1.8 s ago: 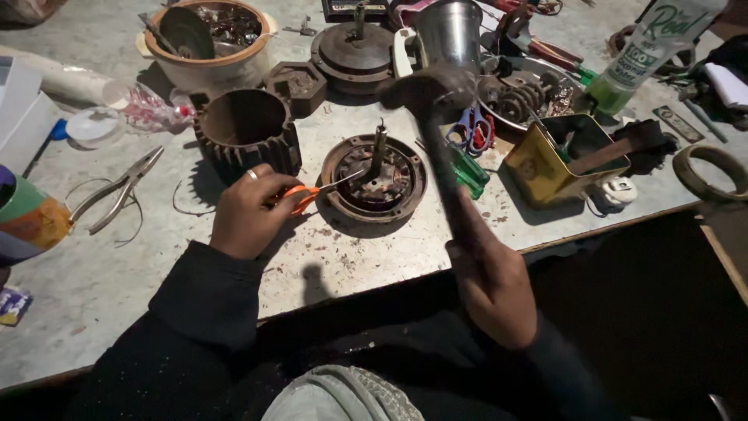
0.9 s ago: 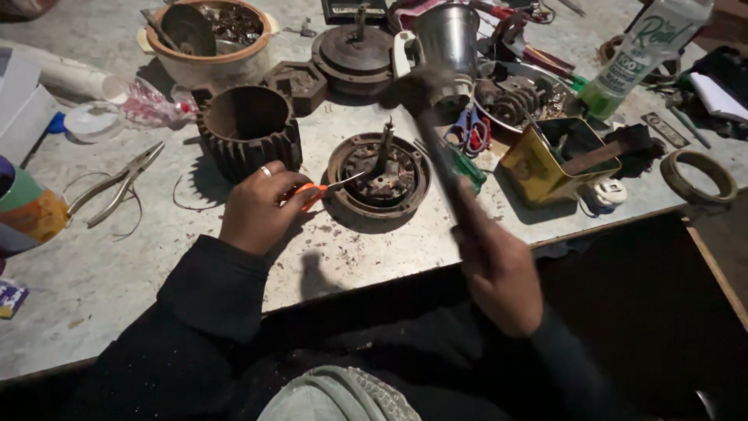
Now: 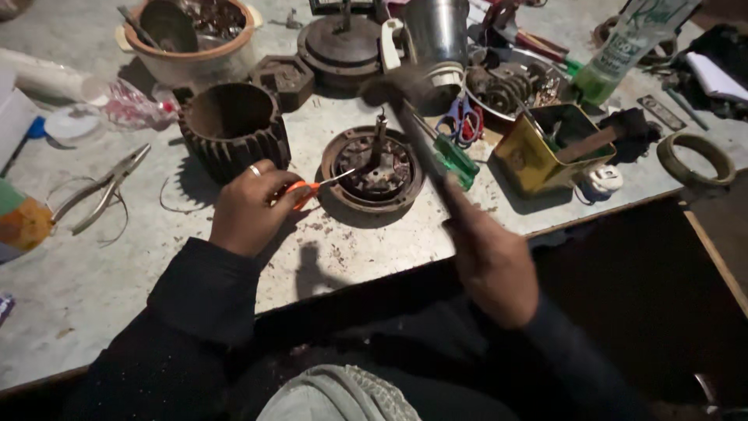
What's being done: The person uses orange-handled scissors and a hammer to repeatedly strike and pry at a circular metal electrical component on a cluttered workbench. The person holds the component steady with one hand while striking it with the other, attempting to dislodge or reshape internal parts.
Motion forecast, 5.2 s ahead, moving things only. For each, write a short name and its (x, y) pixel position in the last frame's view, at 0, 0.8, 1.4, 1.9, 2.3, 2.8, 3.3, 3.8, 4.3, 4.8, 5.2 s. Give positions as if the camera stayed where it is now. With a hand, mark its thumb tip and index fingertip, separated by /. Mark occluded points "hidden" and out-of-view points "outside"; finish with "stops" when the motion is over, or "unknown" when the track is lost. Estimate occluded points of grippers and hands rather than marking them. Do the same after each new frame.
claw hammer: (437, 175) (410, 205) (420, 209) (456, 209) (453, 209) (447, 213) (447, 214) (444, 213) (443, 214) (451, 218) (458, 219)
right hand: (452, 239)/(456, 188) (431, 248)/(423, 198) (444, 257)/(438, 207) (464, 245)/(468, 207) (457, 252)/(465, 211) (454, 266)/(458, 213) (451, 262)/(458, 213) (449, 262)/(456, 213) (446, 261)/(454, 213) (454, 258)/(466, 222) (445, 261)/(447, 243)

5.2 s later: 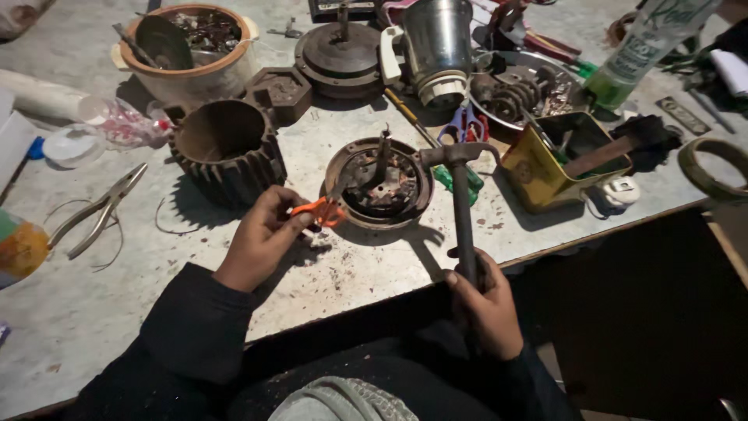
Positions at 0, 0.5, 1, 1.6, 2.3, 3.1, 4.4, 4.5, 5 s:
orange-handled scissors: (326, 207) (325, 208) (305, 202) (306, 200) (315, 198) stops
claw hammer: (464, 232) (457, 231) (455, 230) (443, 222) (430, 216) (424, 213) (423, 217) stops
left hand: (306, 215)/(303, 204) (304, 213)/(301, 200) (283, 200)/(277, 188) (284, 207)/(283, 192) (287, 211)/(290, 194) (294, 217)/(297, 202) (286, 196)/(282, 190) (281, 196)/(281, 198) (300, 225)/(306, 203)
right hand: (450, 277)/(453, 256) (446, 273)/(453, 251) (447, 273)/(449, 253) (443, 265)/(450, 233) (432, 253)/(440, 207) (428, 254)/(434, 203) stops

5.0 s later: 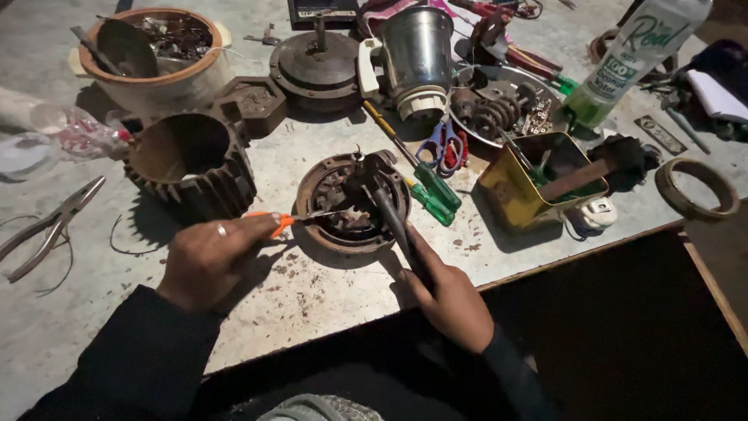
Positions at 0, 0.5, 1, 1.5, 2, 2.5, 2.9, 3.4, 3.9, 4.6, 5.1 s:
orange-handled scissors: (288, 220) (282, 215) (287, 221) (295, 238) (289, 234) (287, 240) (292, 240) (302, 241) (281, 240) (295, 256) (284, 249)
claw hammer: (401, 237) (401, 237) (405, 243) (399, 247) (413, 247) (412, 248) stops
left hand: (269, 243)/(275, 221) (253, 228)/(256, 210) (253, 230)/(259, 215) (269, 245)/(269, 233) (260, 246)/(260, 233) (260, 254)/(259, 241) (269, 257)/(265, 244) (280, 248)/(272, 254) (267, 252)/(259, 240) (305, 303)/(307, 261) (272, 284)/(269, 259)
right hand: (402, 277)/(412, 224) (401, 284)/(411, 235) (410, 288)/(419, 241) (402, 291)/(412, 243) (419, 292)/(427, 248) (420, 292)/(427, 246) (416, 293)/(425, 244) stops

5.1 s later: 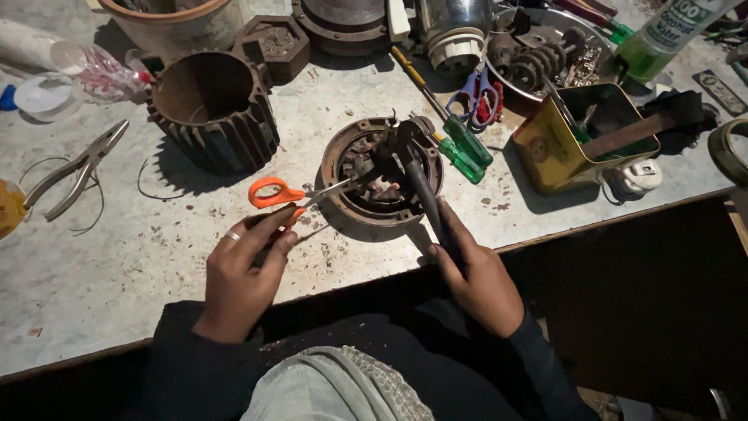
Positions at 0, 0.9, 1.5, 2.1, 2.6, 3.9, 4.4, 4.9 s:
orange-handled scissors: (303, 202) (307, 209) (304, 205) (311, 207) (322, 217) (312, 193) (306, 191) (304, 193)
left hand: (291, 237)/(288, 212) (309, 245)/(302, 221) (301, 237)/(295, 215) (313, 239)/(309, 222) (319, 246)/(317, 231) (307, 211)/(305, 208) (297, 194)/(315, 204) (303, 212)/(309, 204)

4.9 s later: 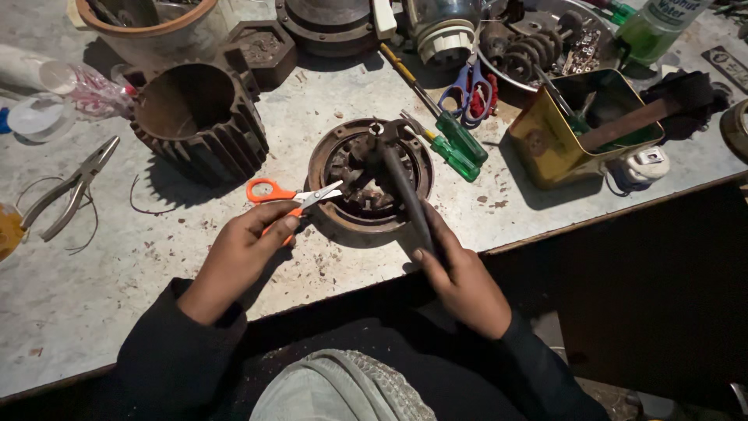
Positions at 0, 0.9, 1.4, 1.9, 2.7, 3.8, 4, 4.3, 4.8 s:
orange-handled scissors: (294, 200) (295, 246) (306, 234) (316, 224) (292, 234) (293, 248) (292, 238) (280, 240) (263, 223)
claw hammer: (414, 210) (415, 214) (416, 214) (416, 214) (414, 211) (409, 231) (401, 239) (414, 236) (399, 243)
left hand: (293, 220)/(301, 211) (285, 258)/(292, 234) (302, 241)/(300, 221) (315, 232)/(303, 224) (284, 248)/(280, 241) (284, 266)/(272, 240) (279, 262)/(273, 243) (263, 260)/(259, 241) (238, 252)/(242, 230)
right hand: (416, 255)/(428, 204) (417, 254)/(429, 203) (416, 255)/(430, 204) (417, 254)/(429, 203) (418, 254)/(429, 205) (398, 281)/(419, 220) (387, 295)/(411, 229) (408, 291)/(424, 222) (388, 309)/(413, 222)

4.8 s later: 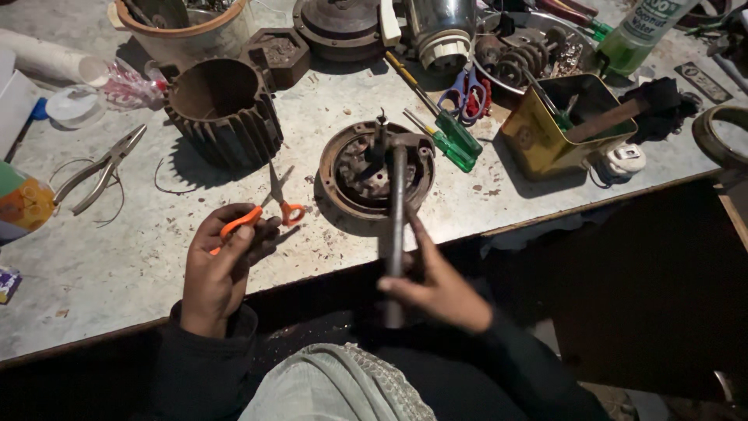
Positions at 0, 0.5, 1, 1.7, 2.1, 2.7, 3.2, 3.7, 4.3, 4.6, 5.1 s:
orange-handled scissors: (270, 203) (281, 217) (292, 217) (290, 209) (286, 194) (300, 193) (302, 192) (300, 195) (299, 195) (302, 195) (332, 213)
claw hammer: (396, 226) (398, 224) (446, 192) (435, 175) (443, 174) (444, 174) (441, 173) (440, 173) stops
left hand: (246, 229)/(249, 210) (257, 231)/(261, 212) (275, 233)/(272, 219) (270, 211)/(267, 211) (270, 194)/(265, 194) (270, 185)/(277, 187) (269, 188)/(272, 189) (266, 192)/(275, 194) (268, 193)/(276, 195) (272, 193)/(279, 196) (304, 203)/(314, 198)
right hand: (385, 286)/(410, 207) (395, 247)/(422, 183) (439, 225)/(461, 163) (431, 205)/(434, 156) (441, 205)/(440, 163) (444, 206)/(443, 164) (440, 205)/(438, 161) stops

